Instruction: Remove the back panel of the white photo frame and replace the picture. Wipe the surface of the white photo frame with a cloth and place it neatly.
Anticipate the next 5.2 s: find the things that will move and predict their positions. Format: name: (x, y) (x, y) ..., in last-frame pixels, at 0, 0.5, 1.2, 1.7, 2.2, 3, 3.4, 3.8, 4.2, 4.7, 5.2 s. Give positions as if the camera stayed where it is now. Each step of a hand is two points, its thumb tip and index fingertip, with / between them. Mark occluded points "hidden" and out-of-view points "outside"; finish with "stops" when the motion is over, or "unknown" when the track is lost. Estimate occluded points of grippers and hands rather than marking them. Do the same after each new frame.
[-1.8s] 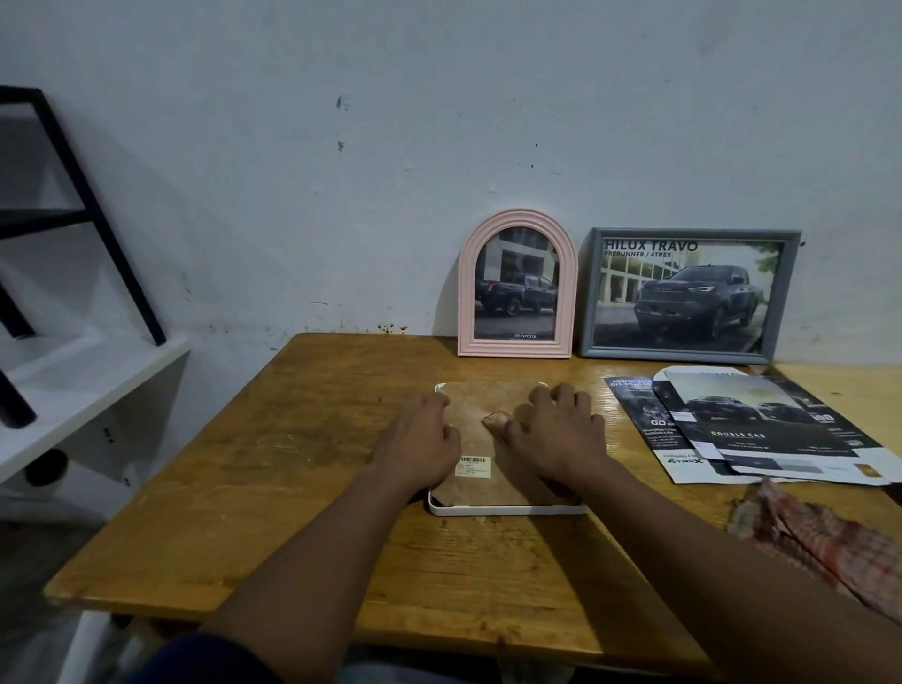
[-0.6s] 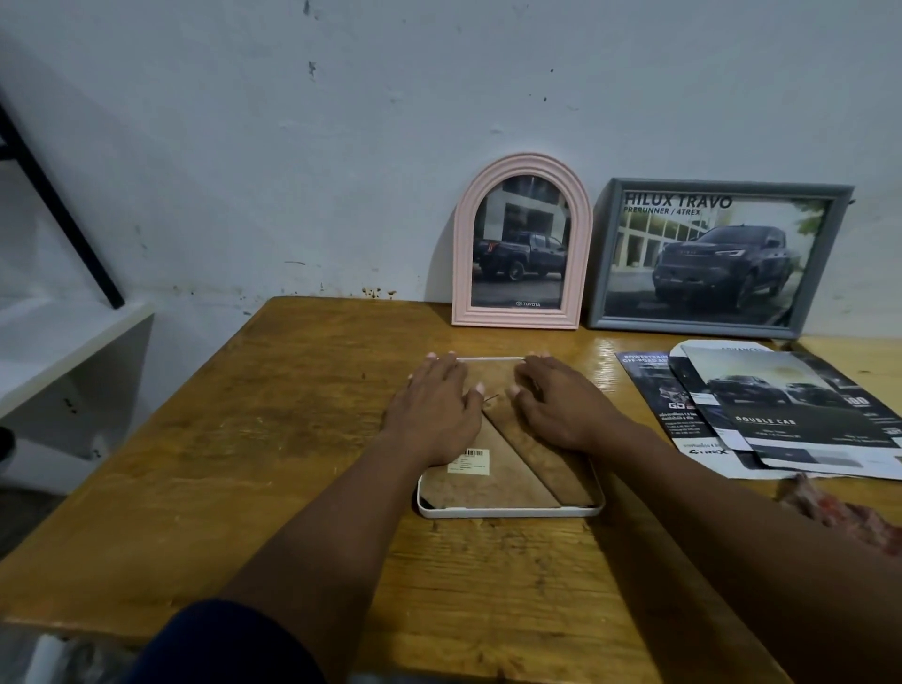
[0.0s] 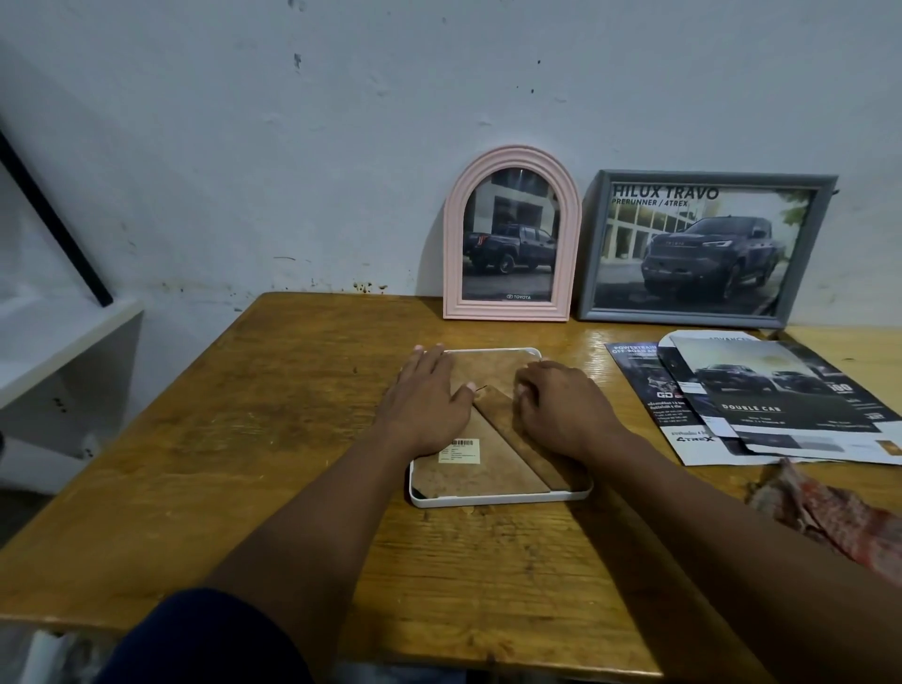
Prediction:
white photo frame: (496, 424) (490, 426) (493, 423) (501, 378) (470, 408) (489, 439) (527, 445) (537, 448) (534, 443) stops
red checkered cloth: (832, 519) (832, 519) (832, 519) (832, 519) (832, 519) (832, 519) (832, 519) (700, 444) (575, 372) (479, 389) (528, 384)
left hand: (470, 381)/(451, 351) (477, 390)/(450, 358) (472, 397)/(453, 383) (483, 275)/(495, 321) (409, 353)/(427, 364) (442, 423)/(430, 403) (477, 428)/(457, 400) (480, 424)/(459, 394) (451, 394)/(457, 391) (448, 398)/(452, 366) (451, 397)/(451, 364)
right hand: (519, 384)/(517, 394) (516, 454)/(519, 393) (536, 399)/(543, 415) (533, 287)/(519, 293) (518, 379)/(528, 356) (526, 428)/(532, 407) (634, 463)/(661, 407) (763, 493)/(752, 472) (558, 338)/(552, 327) (487, 405)/(471, 380) (517, 418)/(538, 373)

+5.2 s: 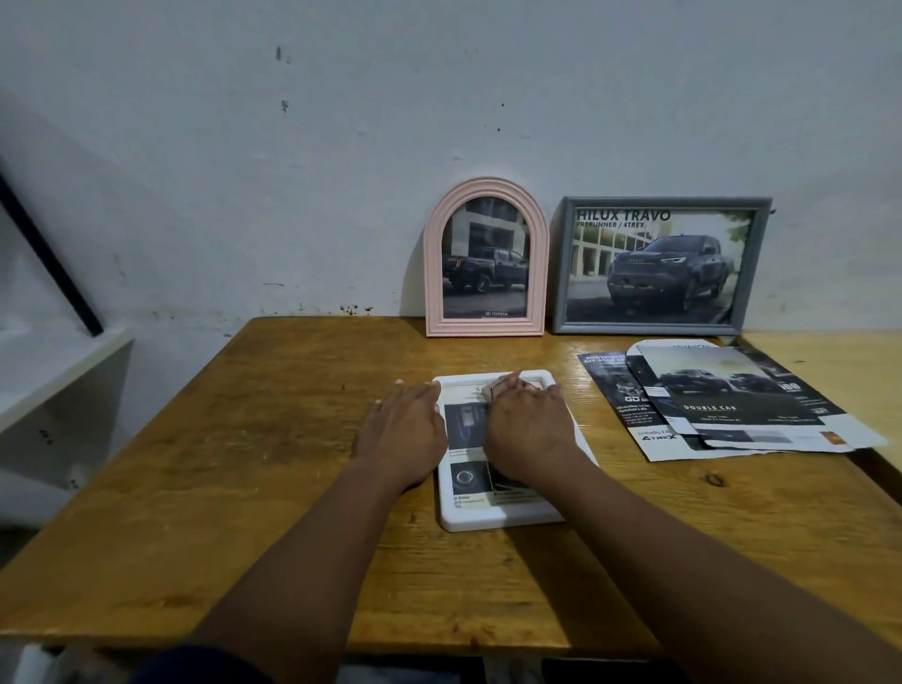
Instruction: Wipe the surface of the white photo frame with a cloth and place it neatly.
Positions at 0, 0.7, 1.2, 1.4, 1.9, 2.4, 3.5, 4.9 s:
red checkered cloth: (507, 395) (517, 423) (463, 444) (481, 480) (484, 481) (544, 508) (543, 461) (531, 387)
right hand: (497, 426)/(516, 383) (540, 437)/(509, 408) (448, 474)/(456, 458) (495, 495)/(472, 484) (488, 488)/(492, 477) (557, 505)/(544, 494) (533, 494)/(515, 438) (533, 389)/(527, 370)

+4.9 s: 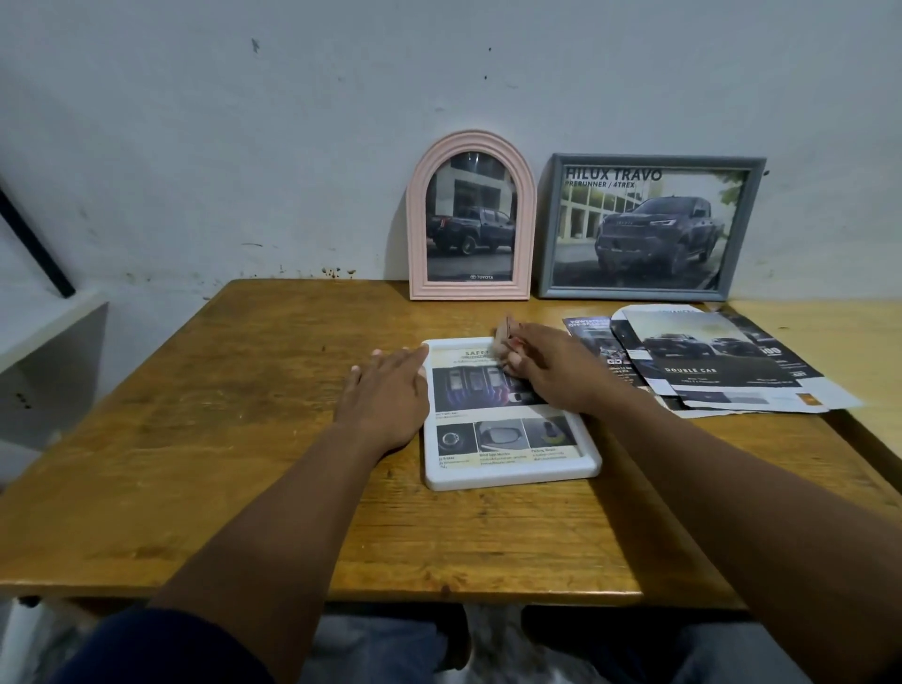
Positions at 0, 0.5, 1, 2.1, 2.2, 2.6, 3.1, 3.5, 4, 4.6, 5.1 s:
red checkered cloth: (513, 348) (517, 368) (548, 437) (510, 346) (526, 348) (466, 331) (412, 392) (421, 405) (489, 480) (602, 355) (579, 412)
left hand: (419, 369)/(421, 340) (420, 370)/(421, 340) (421, 369)/(425, 342) (425, 371)/(411, 338) (427, 373)/(431, 340) (425, 384)/(425, 359) (385, 346)/(416, 336) (402, 367)/(424, 363) (438, 376)/(419, 355) (528, 414)/(516, 354) (531, 412)/(517, 366)
right hand: (515, 351)/(510, 333) (518, 363)/(522, 335) (554, 448)/(550, 416) (523, 348)/(506, 331) (539, 346)/(524, 346) (482, 322)/(466, 326) (415, 411)/(400, 377) (428, 432)/(412, 398) (512, 542)/(486, 495) (620, 353)/(605, 353) (575, 424)/(572, 387)

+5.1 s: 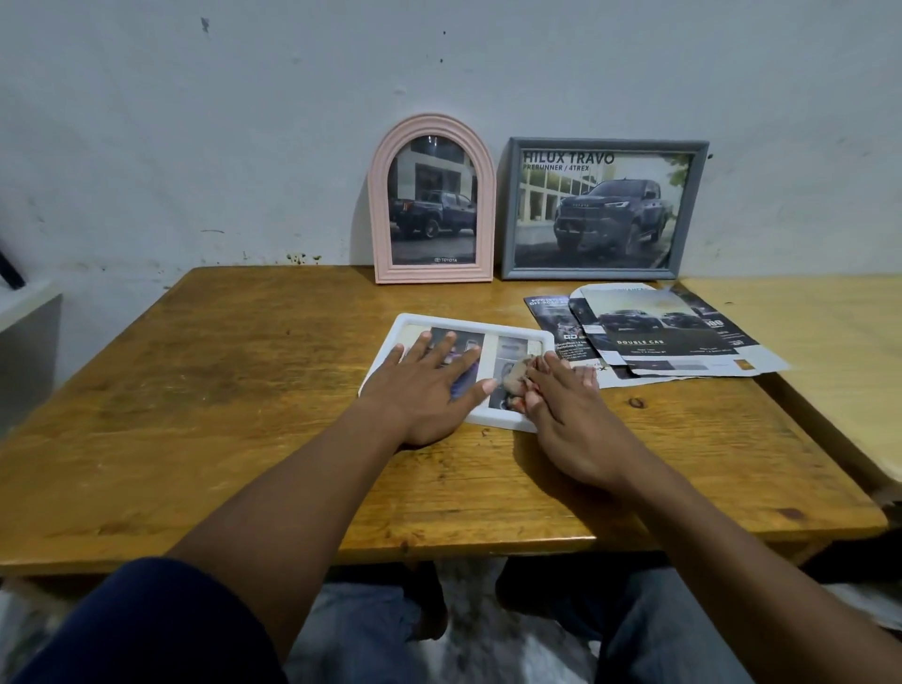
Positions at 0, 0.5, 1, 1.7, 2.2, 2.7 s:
white photo frame: (462, 369) (476, 376) (465, 388) (297, 219) (294, 213) (302, 216)
red checkered cloth: (533, 381) (580, 390) (659, 425) hidden hidden hidden
left hand: (488, 382)/(476, 341) (448, 369)/(434, 321) (422, 370)/(404, 367) (221, 219)/(193, 166) (251, 222)/(216, 182) (279, 240)/(245, 196)
right hand: (528, 391)/(527, 359) (618, 394)/(583, 379) (500, 372)/(527, 388) (347, 225)/(351, 210) (327, 216)/(336, 207) (320, 233)/(341, 206)

